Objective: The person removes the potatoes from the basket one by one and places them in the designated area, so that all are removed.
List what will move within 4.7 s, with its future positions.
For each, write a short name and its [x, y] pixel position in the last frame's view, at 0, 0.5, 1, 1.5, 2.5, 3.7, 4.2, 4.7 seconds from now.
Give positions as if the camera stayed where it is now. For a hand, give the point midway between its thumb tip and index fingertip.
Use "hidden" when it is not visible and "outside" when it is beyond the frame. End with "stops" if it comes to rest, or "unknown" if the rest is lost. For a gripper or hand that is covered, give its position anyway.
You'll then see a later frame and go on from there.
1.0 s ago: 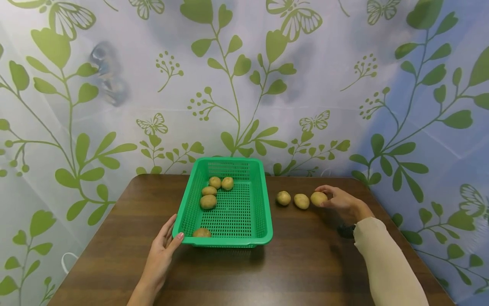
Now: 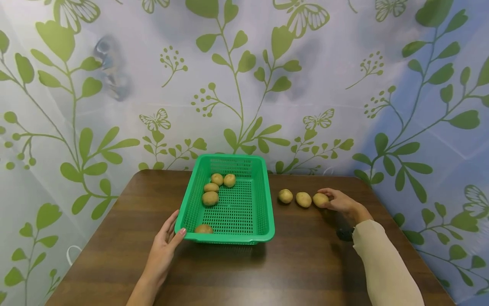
right hand: [323, 199] [324, 198] [326, 192] [318, 186] [287, 181] [252, 185] [238, 192] [226, 200]

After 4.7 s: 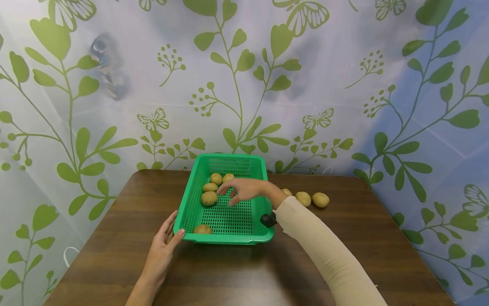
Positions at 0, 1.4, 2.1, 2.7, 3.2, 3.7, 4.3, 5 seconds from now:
round brownish potato: [202, 230] [202, 230] [204, 230] [208, 226] [210, 223] [215, 215] [223, 209] [235, 205]
right hand: [225, 201] [206, 227] [206, 234] [210, 229] [214, 226] [217, 219] [226, 212] [238, 208]

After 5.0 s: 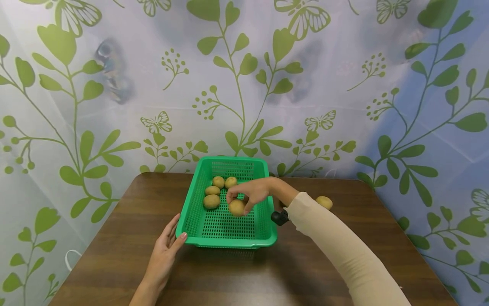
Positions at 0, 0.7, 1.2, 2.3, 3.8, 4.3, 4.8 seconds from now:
round brownish potato: [237, 207] [256, 201] [271, 199] [289, 211] [290, 219] stops
right hand: [240, 211] [258, 205] [273, 201] [292, 213] [293, 220] [294, 217] [295, 211]

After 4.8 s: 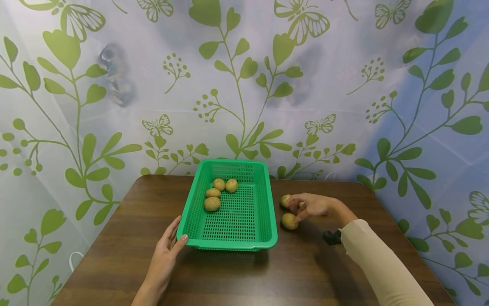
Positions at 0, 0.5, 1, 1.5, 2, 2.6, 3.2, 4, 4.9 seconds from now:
right hand: [295, 213] [290, 209] [284, 202] [273, 197] [262, 196] [249, 197] [237, 198] [223, 202] [213, 206]

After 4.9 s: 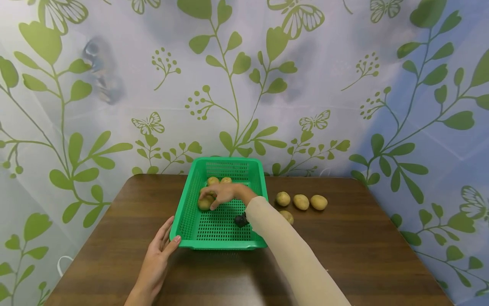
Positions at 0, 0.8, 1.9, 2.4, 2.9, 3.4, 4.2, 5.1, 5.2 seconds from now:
large oval potato: [206, 203] [205, 210] [212, 208] [217, 204] [225, 201] [234, 197] [244, 196] [255, 195] [256, 195]
right hand: [207, 206] [206, 209] [212, 210] [218, 205] [225, 201] [235, 200] [244, 197] [256, 196] [257, 195]

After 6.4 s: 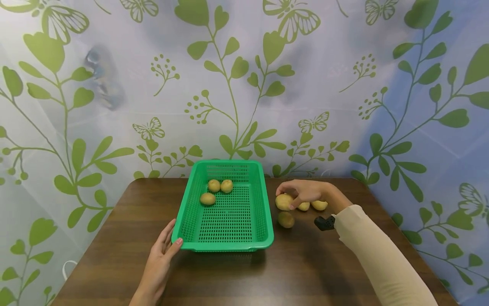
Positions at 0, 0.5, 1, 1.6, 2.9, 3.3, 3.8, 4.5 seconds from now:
large oval potato: [285, 202] [298, 208] [303, 214] [305, 220] stops
right hand: [286, 203] [299, 208] [305, 214] [307, 220] [307, 216] [305, 211] [300, 207] [288, 202]

